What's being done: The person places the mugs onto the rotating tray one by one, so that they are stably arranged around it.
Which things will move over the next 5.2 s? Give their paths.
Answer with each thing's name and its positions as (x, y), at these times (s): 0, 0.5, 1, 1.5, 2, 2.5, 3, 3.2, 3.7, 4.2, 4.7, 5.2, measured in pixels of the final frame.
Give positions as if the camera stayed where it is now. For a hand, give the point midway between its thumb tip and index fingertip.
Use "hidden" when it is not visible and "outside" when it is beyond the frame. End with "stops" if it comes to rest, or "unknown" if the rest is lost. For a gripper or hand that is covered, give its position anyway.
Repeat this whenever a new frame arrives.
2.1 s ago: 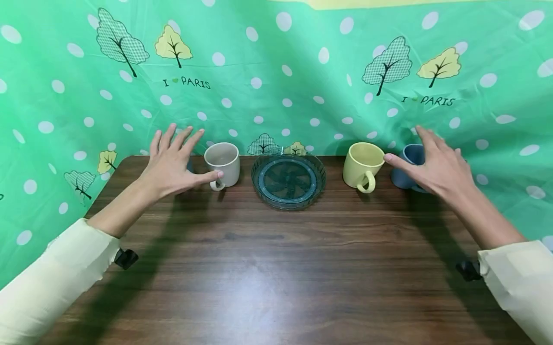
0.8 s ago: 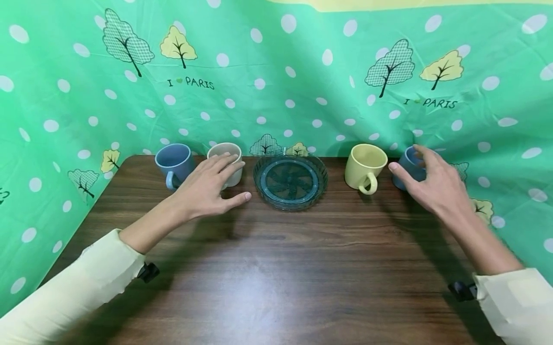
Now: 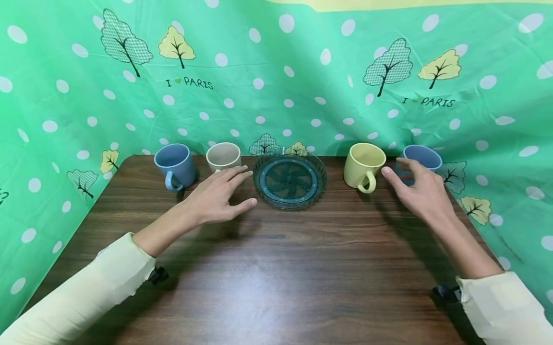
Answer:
yellow mug: (364, 166) (364, 166) (364, 166) (364, 166) (364, 166) (365, 165) (366, 165) (366, 164) (363, 161) (353, 156) (343, 155) (334, 153)
right hand: (401, 163) (394, 171) (388, 175) (381, 178) (375, 182) (374, 182) (381, 181) (383, 180) (380, 177) (373, 174) (365, 173) (355, 172)

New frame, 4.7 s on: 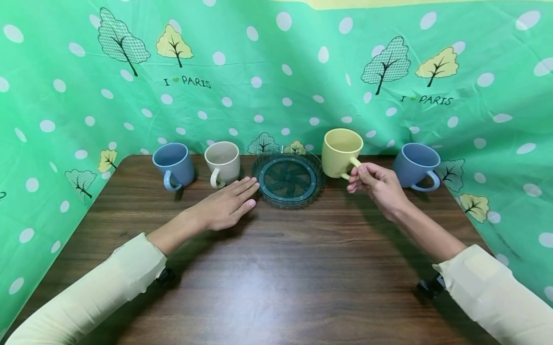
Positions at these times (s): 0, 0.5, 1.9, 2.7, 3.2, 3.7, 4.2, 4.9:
yellow mug: (341, 153) (332, 152) (311, 160) (301, 168) (297, 170) (291, 173) (284, 175) (281, 177)
right hand: (363, 171) (354, 171) (333, 177) (326, 185) (322, 188) (317, 191) (310, 194) (310, 193)

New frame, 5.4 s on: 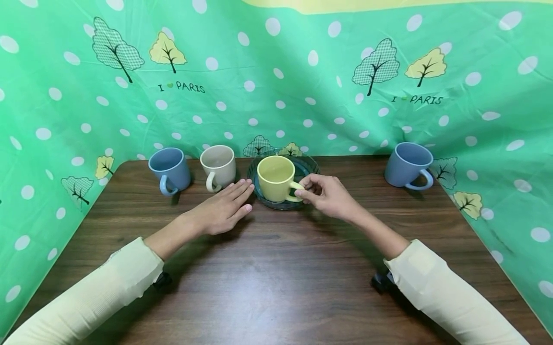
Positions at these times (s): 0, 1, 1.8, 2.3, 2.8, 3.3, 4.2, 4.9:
right hand: (306, 193) (315, 191) (358, 182) (384, 176) (401, 171) (420, 167) (442, 172) (438, 175)

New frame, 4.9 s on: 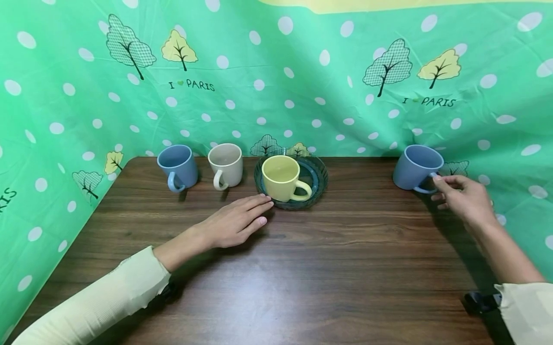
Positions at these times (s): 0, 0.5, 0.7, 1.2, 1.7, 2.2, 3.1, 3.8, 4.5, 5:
yellow mug: (281, 178) (278, 177) (277, 177) (275, 175) (273, 174) (271, 172) hidden (268, 169) stops
blue mug: (418, 167) (418, 167) (418, 167) (419, 167) (419, 167) (419, 168) (401, 167) (377, 164) (358, 159) (349, 154)
right hand: (449, 178) (444, 179) (441, 178) (439, 180) (438, 181) (442, 182) (431, 179) (409, 176) (390, 169) (380, 165)

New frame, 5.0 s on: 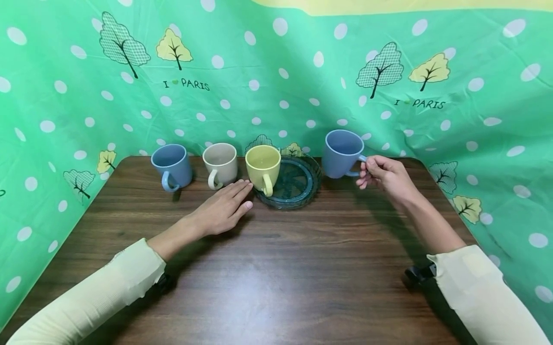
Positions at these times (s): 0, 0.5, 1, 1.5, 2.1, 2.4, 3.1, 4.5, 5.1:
blue mug: (342, 154) (332, 154) (320, 159) (308, 169) (300, 176) (300, 175) (298, 174) (291, 180) (292, 180)
right hand: (373, 165) (363, 164) (352, 167) (342, 174) (335, 177) (334, 175) (329, 172) (322, 174) (333, 173)

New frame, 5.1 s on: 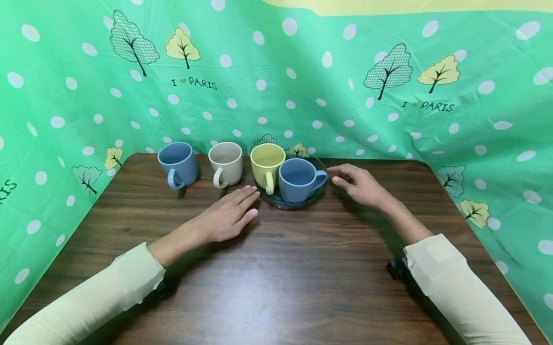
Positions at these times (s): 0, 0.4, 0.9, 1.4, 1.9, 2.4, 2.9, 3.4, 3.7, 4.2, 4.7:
yellow mug: (267, 166) (267, 166) (266, 165) (266, 164) (266, 162) (267, 159) (267, 157) (268, 154) (269, 153) (271, 150) (273, 148)
blue mug: (297, 180) (297, 180) (296, 180) (293, 180) (291, 180) (289, 180) (286, 179) (283, 179) (282, 179) (278, 178) (276, 176)
left hand: (265, 203) (256, 204) (243, 197) (234, 191) (224, 187) (220, 183) (225, 179) (230, 179) stops
right hand: (339, 174) (336, 176) (337, 180) (337, 182) (337, 184) (337, 187) (337, 189) (338, 194) (337, 195) (335, 199) (332, 201)

